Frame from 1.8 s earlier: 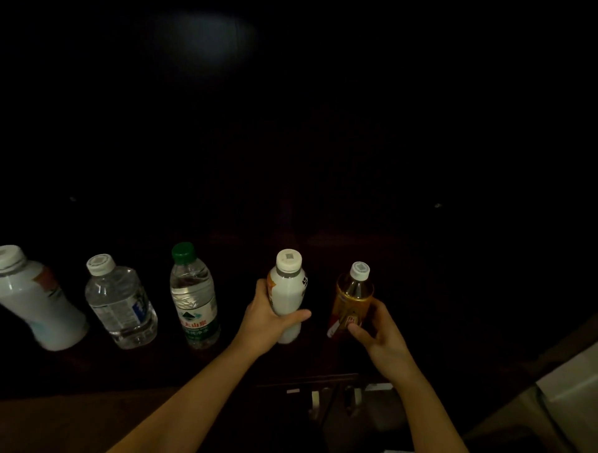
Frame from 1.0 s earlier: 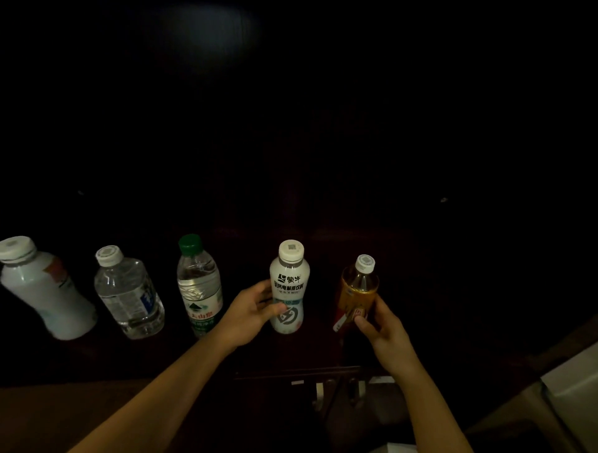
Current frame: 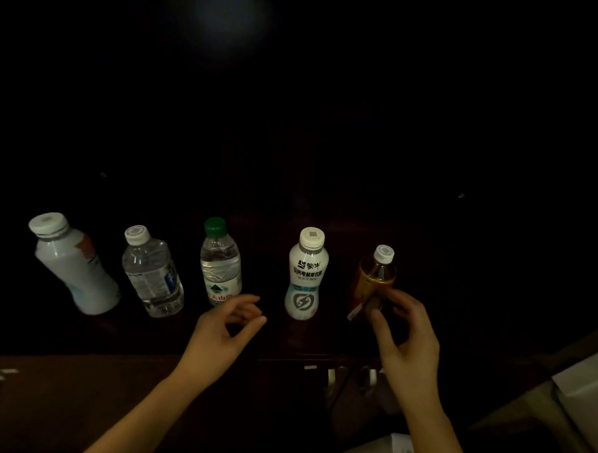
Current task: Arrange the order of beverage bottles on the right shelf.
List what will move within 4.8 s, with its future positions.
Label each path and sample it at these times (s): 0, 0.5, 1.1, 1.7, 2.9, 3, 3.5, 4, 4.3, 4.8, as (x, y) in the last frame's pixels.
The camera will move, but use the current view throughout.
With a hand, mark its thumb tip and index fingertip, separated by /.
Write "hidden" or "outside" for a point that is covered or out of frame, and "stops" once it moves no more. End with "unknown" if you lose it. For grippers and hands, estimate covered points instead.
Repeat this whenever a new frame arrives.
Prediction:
left hand: (264, 322)/(261, 299) (236, 309)/(205, 267) (236, 305)/(224, 272) (238, 305)/(224, 273) (175, 279)/(131, 258) (170, 282)/(132, 262) (150, 294)/(142, 263) (143, 297)/(137, 263) (85, 303)/(70, 294) (101, 282)/(67, 264)
right hand: (376, 315)/(388, 290) (298, 304)/(327, 270) (300, 301)/(309, 275) (300, 302)/(310, 275) (211, 295)/(239, 266) (212, 296)/(238, 266) (215, 296)/(237, 267) (209, 297)/(241, 263) (209, 310)/(238, 278) (150, 308)/(188, 268)

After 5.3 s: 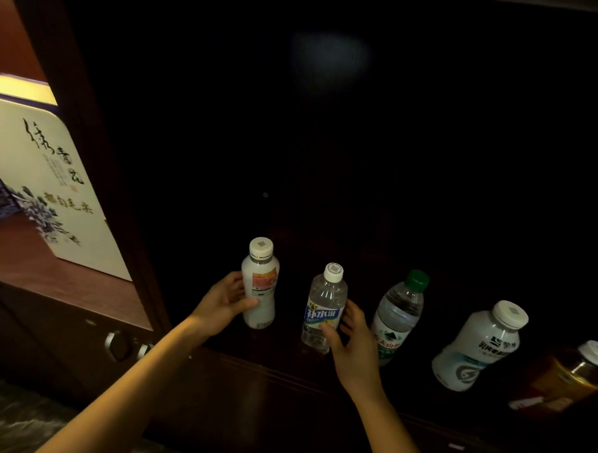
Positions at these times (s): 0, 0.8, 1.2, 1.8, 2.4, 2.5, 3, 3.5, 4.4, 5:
white Mengniu drink bottle: (480, 346) (480, 346) (480, 346) (480, 346) (480, 346) (480, 346) (480, 346) (480, 346) (480, 346) (441, 331)
white Mengniu drink bottle: (261, 284) (269, 285) (263, 287) (270, 288) (283, 291) (288, 293) (291, 293) (290, 292) stops
green-capped water bottle: (397, 317) (397, 317) (397, 317) (397, 317) (397, 317) (397, 317) (397, 317) (386, 313) (361, 308) (361, 308)
left hand: (257, 302)/(255, 278) (282, 303)/(263, 275) (257, 302)/(257, 280) (268, 305)/(263, 281) (272, 302)/(276, 281) (278, 303)/(282, 283) (277, 304)/(282, 288) (277, 305)/(279, 290) (274, 306)/(276, 291) (275, 306)/(272, 289)
right hand: (321, 324)/(338, 297) (323, 324)/(339, 297) (324, 324)/(339, 298) (325, 323)/(340, 296) (325, 324)/(341, 296) (325, 324)/(340, 296) (365, 354)/(372, 339) (382, 341)/(391, 318) (488, 377)/(502, 369) (424, 354)/(444, 332)

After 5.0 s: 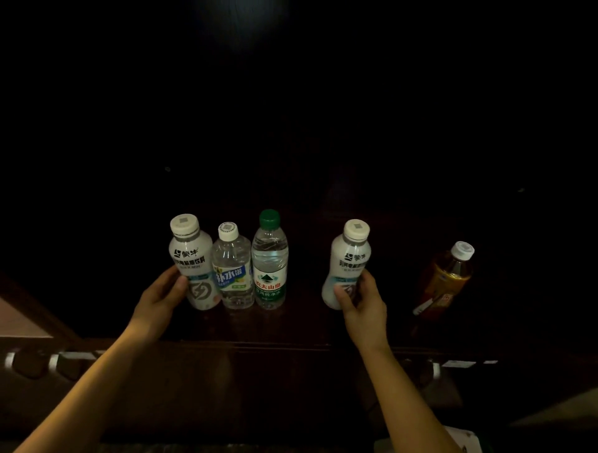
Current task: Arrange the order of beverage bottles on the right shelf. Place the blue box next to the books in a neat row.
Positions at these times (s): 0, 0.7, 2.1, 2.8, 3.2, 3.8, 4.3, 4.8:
white Mengniu drink bottle: (347, 265) (307, 264) (307, 265) (307, 265) (307, 265) (307, 265) (307, 265) hidden
amber tea bottle: (445, 280) (445, 280) (349, 270) (343, 270) (343, 271) (348, 261) (348, 261) hidden
left hand: (183, 280)/(182, 264) (184, 279)/(185, 263) (183, 279)/(182, 264) (185, 279)/(184, 262) (188, 287)/(180, 266) (121, 324)/(118, 279) outside unknown
right hand: (335, 288)/(352, 265) (302, 291)/(326, 267) (333, 286)/(356, 265) (328, 287)/(351, 265) (328, 294)/(355, 262) (302, 300)/(318, 264) outside outside

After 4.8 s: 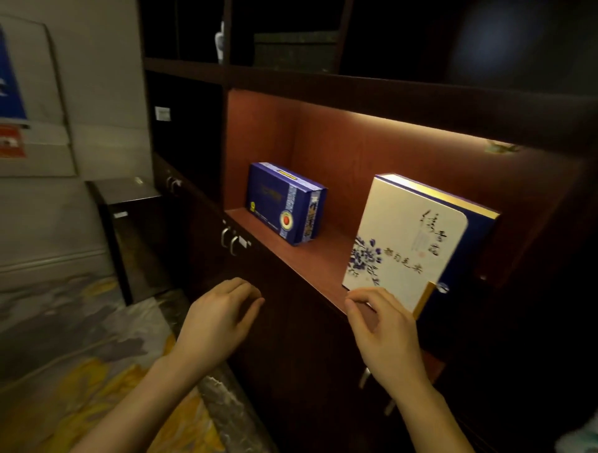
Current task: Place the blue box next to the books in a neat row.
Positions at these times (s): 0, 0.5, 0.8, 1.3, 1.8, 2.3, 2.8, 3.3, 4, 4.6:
blue box with patterned band: (286, 203) (286, 203) (286, 203) (286, 203) (281, 197) (278, 194) (282, 197) (299, 210) (316, 218) (317, 222)
left hand: (261, 304)/(260, 302) (263, 220)/(264, 219) (259, 201)/(260, 200) (253, 181)/(255, 181) (257, 166)/(254, 161) (260, 164)/(260, 169) (262, 166)/(260, 172) (276, 174)/(274, 179) (293, 183)/(292, 186) (294, 184)/(292, 186)
right hand: (348, 304)/(344, 303) (319, 219)/(319, 218) (313, 203)/(314, 202) (301, 187)/(305, 183) (304, 187)/(321, 186) (303, 184)/(308, 179) (308, 187)/(316, 184) (331, 202)/(342, 202) (343, 211)/(362, 211) (359, 212)/(370, 211)

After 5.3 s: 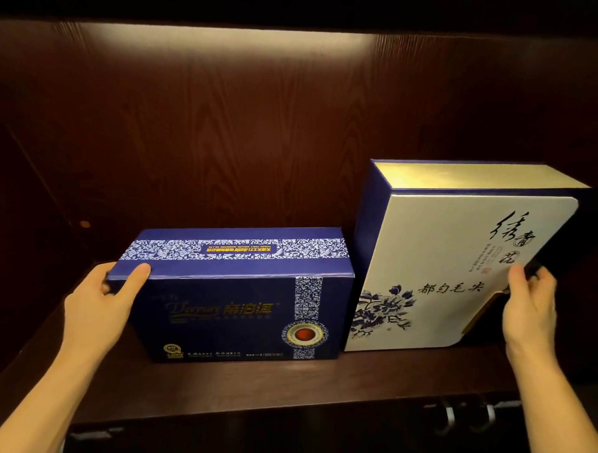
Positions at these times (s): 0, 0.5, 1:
right hand: (519, 266)/(536, 260) (513, 269)/(532, 261) (527, 272)/(559, 251)

